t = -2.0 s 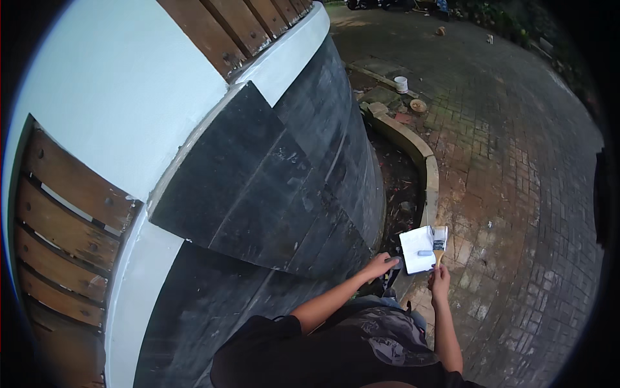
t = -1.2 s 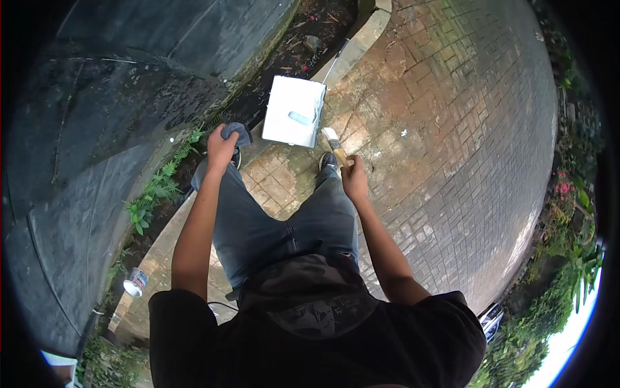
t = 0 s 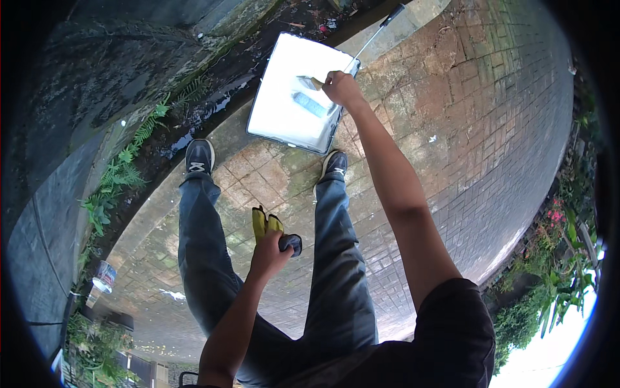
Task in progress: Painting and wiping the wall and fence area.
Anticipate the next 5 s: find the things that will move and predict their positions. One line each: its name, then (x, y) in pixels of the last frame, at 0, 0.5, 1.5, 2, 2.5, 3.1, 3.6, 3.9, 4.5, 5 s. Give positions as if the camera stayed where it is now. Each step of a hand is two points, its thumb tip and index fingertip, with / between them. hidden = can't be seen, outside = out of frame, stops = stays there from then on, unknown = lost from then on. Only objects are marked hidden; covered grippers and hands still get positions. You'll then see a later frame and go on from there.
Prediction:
wooden-handled paintbrush: (314, 83) (339, 81) (330, 83) (332, 73) (378, 91) (520, 57) hidden hidden hidden hidden
grey and yellow cloth: (276, 234) (279, 234) (277, 231) (276, 232) (298, 226) (471, 187) (502, 73) (490, 2) hidden hidden
left hand: (293, 247)/(285, 239) (295, 245)/(286, 237) (290, 242)/(281, 234) (291, 238)/(281, 233) (302, 230)/(293, 219) (474, 192)/(462, 170) (505, 61)/(485, 57) outside unknown
right hand: (326, 84)/(329, 82) (350, 84)/(351, 82) (340, 87)/(342, 88) (352, 92)/(347, 80) (399, 121)/(399, 104) (544, 111)/(535, 102) unknown

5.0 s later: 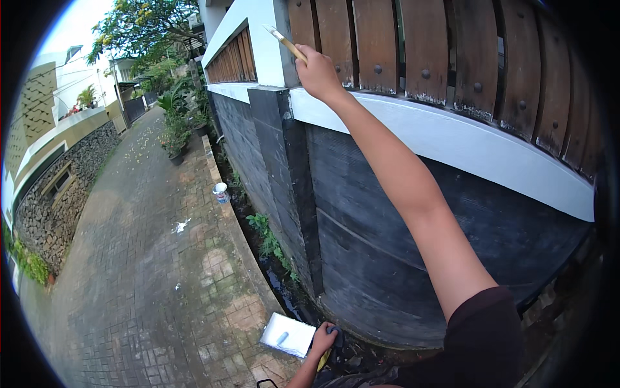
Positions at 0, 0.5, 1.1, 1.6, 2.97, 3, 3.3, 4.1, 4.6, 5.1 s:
wooden-handled paintbrush: (286, 43) (280, 8) (280, 4) (280, 5) (284, 38) (285, 38) (288, 52) (287, 68) (292, 72) (294, 71)
grey and yellow cloth: (331, 343) (288, 357) (281, 359) (280, 360) (284, 366) (285, 367) (286, 366) (288, 365) (289, 362) (286, 361)
left hand: (336, 330)/(333, 326) (288, 344)/(285, 344) (279, 349)/(276, 350) (279, 352)/(275, 351) (279, 360)/(276, 359) (280, 360)/(277, 359) (281, 358)/(279, 357) (286, 356)/(282, 355) (285, 351)/(282, 351) (282, 350)/(278, 350)
right hand: (297, 59)/(297, 48) (287, 19)/(287, 8) (285, 17)/(286, 6) (287, 18)/(288, 7) (294, 47)/(292, 40) (295, 48)/(293, 42) (297, 60)/(296, 56) (294, 70)/(301, 70) (300, 57)/(301, 57) (304, 56)/(311, 56)

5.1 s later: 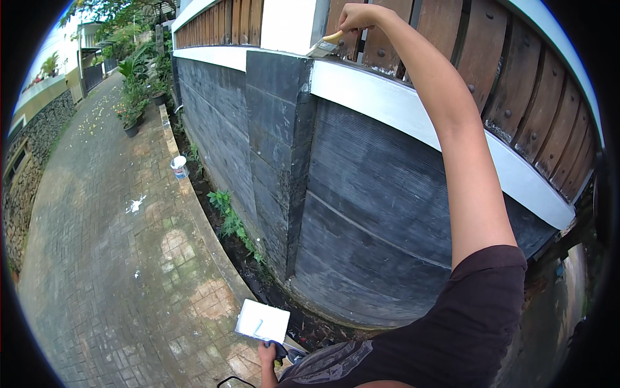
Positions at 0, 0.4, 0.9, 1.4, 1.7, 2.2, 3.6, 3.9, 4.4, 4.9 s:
wooden-handled paintbrush: (328, 42) (327, 43) (328, 32) (326, 14) (331, 4) outside outside stops
right hand: (346, 29)/(352, 32) (343, 32)/(345, 35) (344, 27)/(344, 27) (338, 13)/(347, 10) (337, 4)/outside outside outside outside outside outside

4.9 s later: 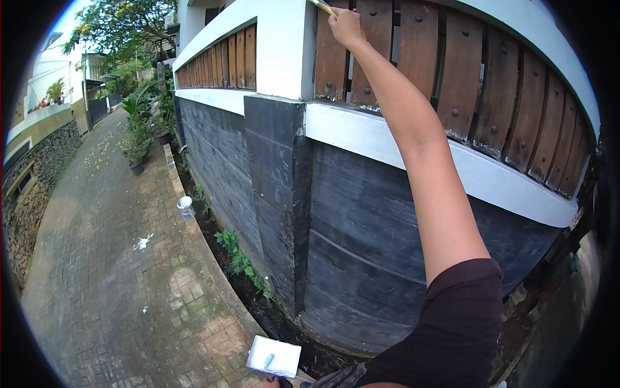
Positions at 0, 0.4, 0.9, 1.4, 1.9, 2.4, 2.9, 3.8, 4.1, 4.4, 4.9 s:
wooden-handled paintbrush: (323, 6) (321, 7) (316, 11) (321, 6) (315, 26) (315, 60) (315, 88) (318, 83) (325, 84) (319, 84) (313, 78)
right hand: (332, 15)/(330, 8) (329, 17)/(328, 11) (327, 19)/(325, 14) (331, 15)/(328, 8) (325, 32)/(324, 27) (326, 68)/(323, 62) (324, 89)/(323, 87) (327, 77)/(327, 74) (336, 73)/(337, 72) (330, 72)/(332, 72) (328, 72)/(331, 69)

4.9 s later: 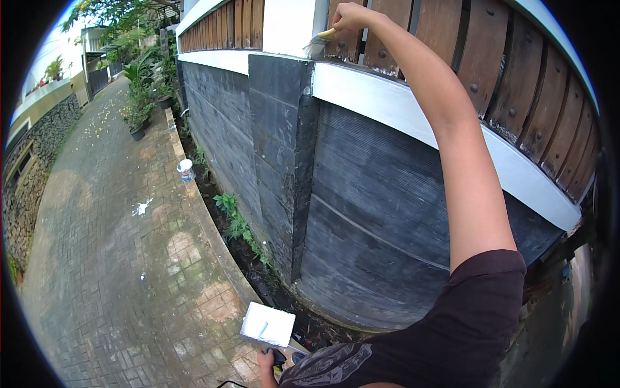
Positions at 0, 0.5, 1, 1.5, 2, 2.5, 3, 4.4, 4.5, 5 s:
wooden-handled paintbrush: (323, 37) (326, 15) outside outside (328, 1) (318, 48) (333, 40) (332, 4) outside outside
grey and yellow cloth: (278, 359) (281, 359) (282, 359) (280, 360) (279, 361) (285, 361) (286, 362) (298, 337) (303, 326) (360, 284)
left hand: (271, 349)/(263, 349) (274, 349)/(265, 348) (276, 350)/(269, 350) (274, 350)/(265, 349) (274, 351)/(266, 351) (279, 352)/(273, 352) (282, 352)/(275, 353) (297, 329)/(293, 329) (308, 320)/(304, 319) (361, 276)/(352, 261)
right hand: (339, 31)/(342, 30) (339, 15)/(346, 12) outside outside (345, 2)/(343, 4) (334, 50)/(332, 48) (343, 43)/(346, 43) outside outside outside

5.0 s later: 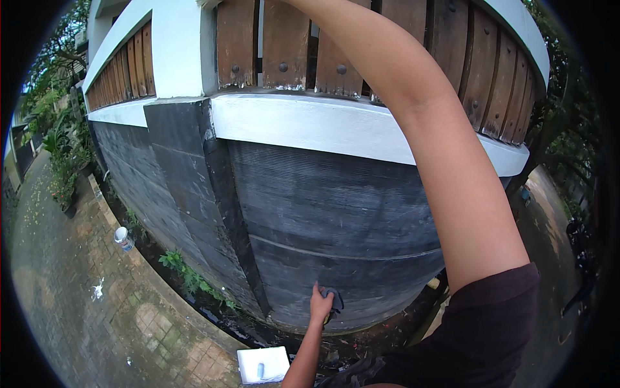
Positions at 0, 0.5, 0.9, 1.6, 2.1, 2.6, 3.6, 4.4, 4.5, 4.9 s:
wooden-handled paintbrush: (209, 3) outside outside (213, 1) (212, 36) (216, 76) (172, 66) (146, 95) (149, 93) (148, 98)
grey and yellow cloth: (332, 302) (353, 267) (356, 261) (358, 260) (360, 256) (362, 255) (358, 248) (365, 247) stops
left hand: (330, 294)/(315, 283) (349, 248)/(332, 248) (348, 241)/(325, 256) (349, 241)/(326, 255) (349, 237)/(327, 254) (346, 237)/(326, 254) (349, 234)/(325, 252) (354, 233)/(331, 254) stops
right hand: outside outside outside outside (229, 40)/(229, 36) (229, 77)/(226, 73) (195, 48)/(203, 45) (155, 83)/(155, 84) (156, 83)/(156, 84) (153, 92)/(155, 90)

